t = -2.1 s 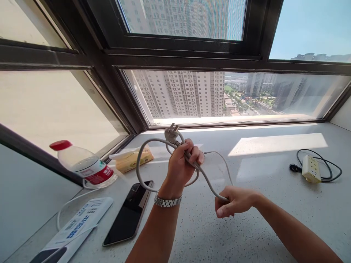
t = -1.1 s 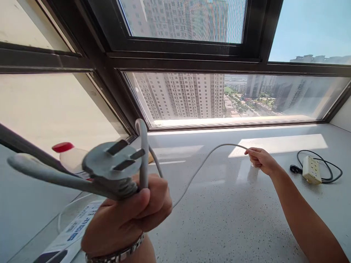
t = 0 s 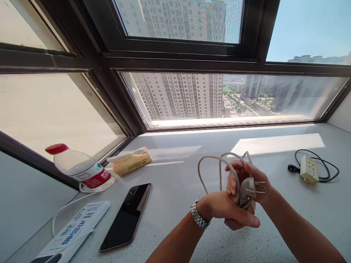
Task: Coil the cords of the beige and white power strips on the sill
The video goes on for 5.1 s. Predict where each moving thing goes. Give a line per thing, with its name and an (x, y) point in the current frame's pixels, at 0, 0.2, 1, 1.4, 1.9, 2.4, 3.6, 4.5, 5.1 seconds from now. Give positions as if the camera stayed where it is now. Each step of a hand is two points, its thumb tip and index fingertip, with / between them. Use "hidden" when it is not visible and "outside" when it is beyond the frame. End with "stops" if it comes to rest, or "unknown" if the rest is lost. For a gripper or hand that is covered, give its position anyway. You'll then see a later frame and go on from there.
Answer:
white power strip with grey cord: (245, 191) (247, 187) (250, 221) (244, 219) (245, 227) (225, 199) (212, 216) (153, 168) (148, 168)
left hand: (263, 223)/(232, 220) (258, 208)/(241, 210) (244, 187)/(245, 185) (252, 193)/(245, 196) (267, 211)/(263, 200) (218, 152)/(210, 167) (235, 166)/(223, 182) (190, 145)/(186, 147) (184, 153)/(180, 152)
right hand: (245, 162)/(229, 171) (245, 156)/(248, 170) (245, 151)/(253, 165) (259, 138)/(257, 145) (246, 143)/(252, 151) (226, 177)/(216, 167) (232, 154)/(228, 164) (229, 160)/(225, 169) (227, 160)/(225, 171)

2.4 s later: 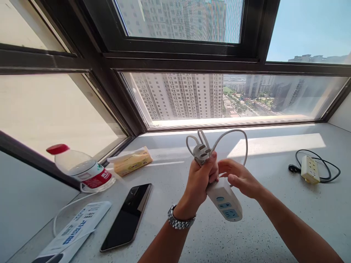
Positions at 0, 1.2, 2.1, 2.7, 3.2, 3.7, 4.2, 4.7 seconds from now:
white power strip with grey cord: (225, 200) (212, 217) (154, 168) (148, 168) (153, 162) (159, 165) stops
left hand: (218, 152)/(210, 167) (235, 167)/(223, 182) (190, 145)/(186, 147) (184, 153)/(181, 152) (183, 147)/(178, 144) (220, 185)/(210, 189) (223, 201)/(209, 208) (224, 204)/(215, 213)
right hand: (227, 178)/(216, 167) (233, 154)/(228, 165) (229, 160)/(225, 169) (227, 161)/(225, 171) (226, 161)/(225, 172) (230, 163)/(237, 174) (230, 180)/(240, 192) (222, 190)/(234, 199)

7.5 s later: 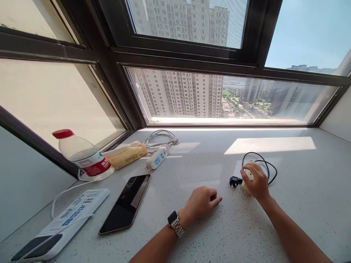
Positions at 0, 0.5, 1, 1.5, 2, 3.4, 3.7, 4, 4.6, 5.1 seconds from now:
beige power strip with black cord: (248, 177) (251, 177) (253, 176) (253, 177) (255, 177) (224, 194) (220, 191) (216, 190) (212, 183) (203, 176)
left hand: (220, 198)/(211, 206) (220, 198)/(211, 205) (221, 198)/(210, 205) (221, 198)/(211, 206) (221, 198)/(211, 205) (230, 213)/(226, 189) (224, 203)/(224, 188) (218, 198)/(219, 183) (212, 182)/(215, 182) (202, 172)/(205, 175)
right hand: (241, 172)/(241, 169) (244, 178)/(245, 165) (248, 173)/(255, 162) (248, 172)/(255, 161) (252, 166)/(260, 161) (224, 189)/(225, 181) (227, 183)/(224, 185) (232, 182)/(234, 174) (251, 166)/(251, 161) (284, 159)/(285, 162)

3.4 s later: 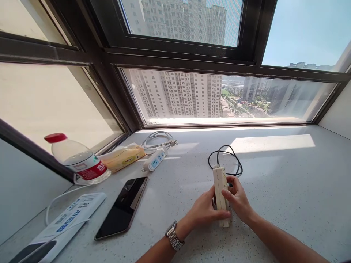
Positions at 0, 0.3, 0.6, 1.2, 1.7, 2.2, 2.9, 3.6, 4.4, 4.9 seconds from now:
beige power strip with black cord: (221, 196) (216, 193) (213, 191) (209, 185) (200, 178) (202, 184) (230, 206) (227, 204) stops
left hand: (229, 214)/(225, 190) (222, 204)/(223, 189) (217, 199)/(217, 184) (210, 183)/(214, 183) (200, 173)/(204, 176) (205, 179)/(208, 176) (233, 173)/(232, 157) (37, 148)/(95, 162) unknown
right hand: (222, 190)/(224, 181) (225, 184)/(223, 185) (231, 183)/(232, 174) (249, 165)/(250, 161) (283, 158)/(284, 161) (319, 167)/(313, 165) (213, 157)/(215, 144) (217, 174)/(223, 177) (251, 148)/(256, 154) (229, 183)/(237, 190)

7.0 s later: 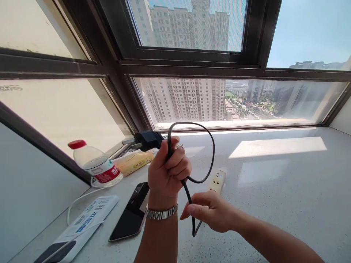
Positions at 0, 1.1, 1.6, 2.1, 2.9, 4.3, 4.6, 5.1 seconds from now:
beige power strip with black cord: (216, 183) (209, 191) (211, 195) (227, 169) (243, 154) (236, 168) (245, 163) (318, 169)
right hand: (183, 211)/(185, 223) (201, 206)/(201, 194) (219, 200)/(211, 179) (237, 164)/(233, 148) (235, 173)/(245, 140) (229, 154)/(227, 157) (246, 149)/(245, 155) (325, 152)/(322, 157)

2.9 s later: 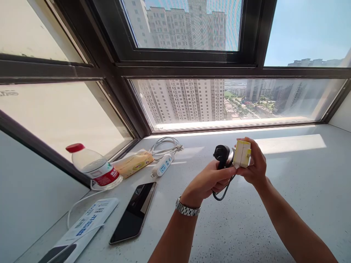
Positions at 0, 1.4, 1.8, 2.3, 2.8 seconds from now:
beige power strip with black cord: (241, 154) (235, 168) (244, 163) (318, 166) hidden
left hand: (237, 170)/(224, 175) (232, 163)/(222, 168) (210, 154)/(204, 151) (178, 153)/(171, 149) unknown
right hand: (234, 173)/(243, 140) (228, 154)/(226, 157) (245, 148)/(245, 154) (324, 150)/(322, 154) unknown

